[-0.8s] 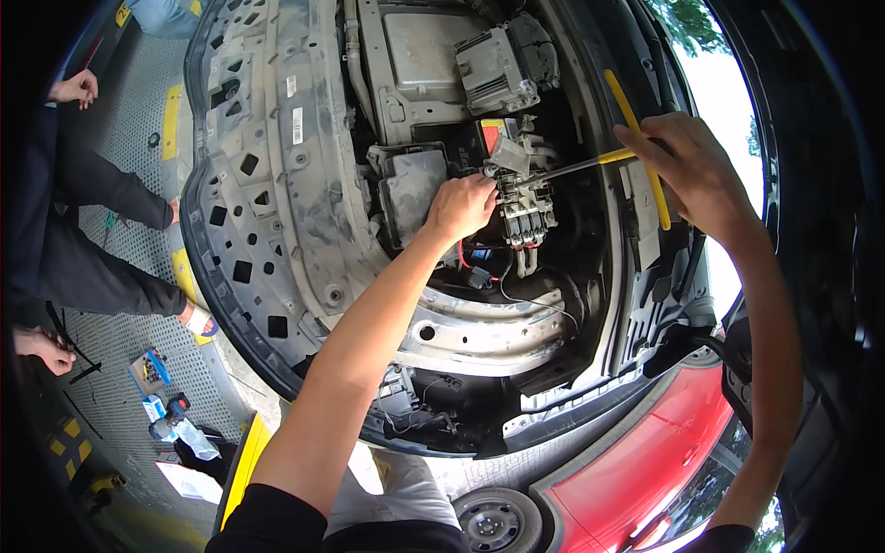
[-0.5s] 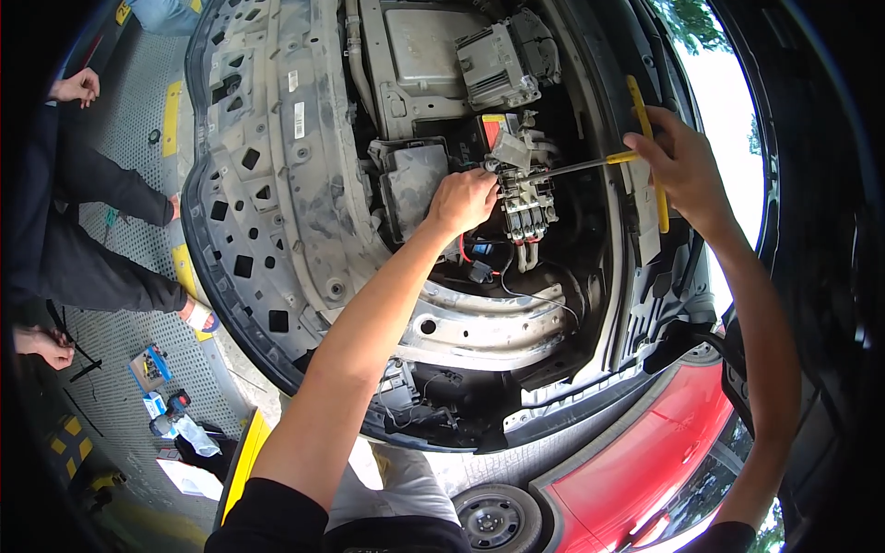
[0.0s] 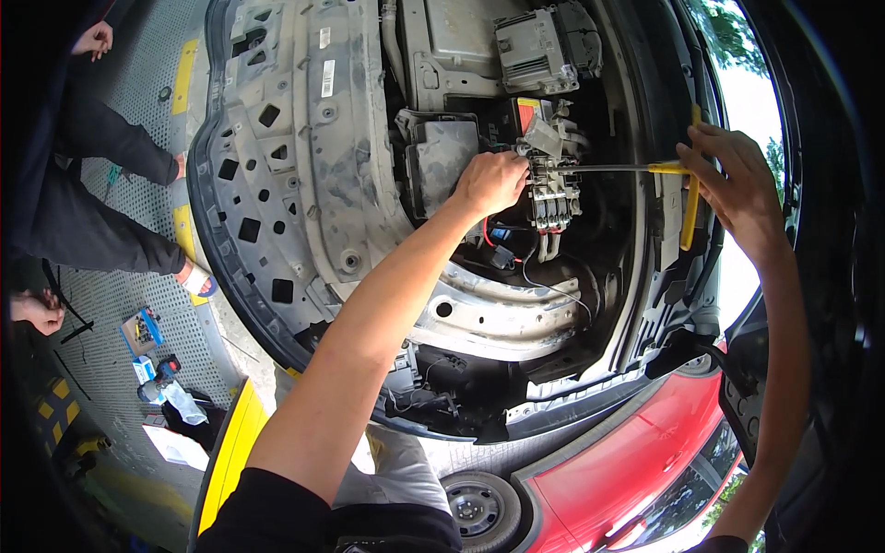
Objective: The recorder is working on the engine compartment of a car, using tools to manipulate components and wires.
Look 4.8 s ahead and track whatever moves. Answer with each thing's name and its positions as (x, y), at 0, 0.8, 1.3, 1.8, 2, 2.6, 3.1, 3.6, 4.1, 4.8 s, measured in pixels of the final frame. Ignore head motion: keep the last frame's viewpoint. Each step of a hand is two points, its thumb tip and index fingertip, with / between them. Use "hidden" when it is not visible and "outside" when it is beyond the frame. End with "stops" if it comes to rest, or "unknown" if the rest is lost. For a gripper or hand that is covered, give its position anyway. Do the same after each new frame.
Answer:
yellow T-handle socket wrench: (657, 167) (654, 166) (655, 161) (651, 157) (654, 163) (644, 154) (648, 153) (644, 154) (643, 158) (637, 147)
right hand: (697, 175)/(688, 144) (674, 167)/(678, 138) (683, 173)/(688, 157) (697, 176)/(679, 140) (678, 165)/(675, 140) (678, 161)/(662, 129) (682, 152)/(682, 115) (668, 150)/(676, 110) (658, 139)/(661, 149) (652, 122)/(658, 142)

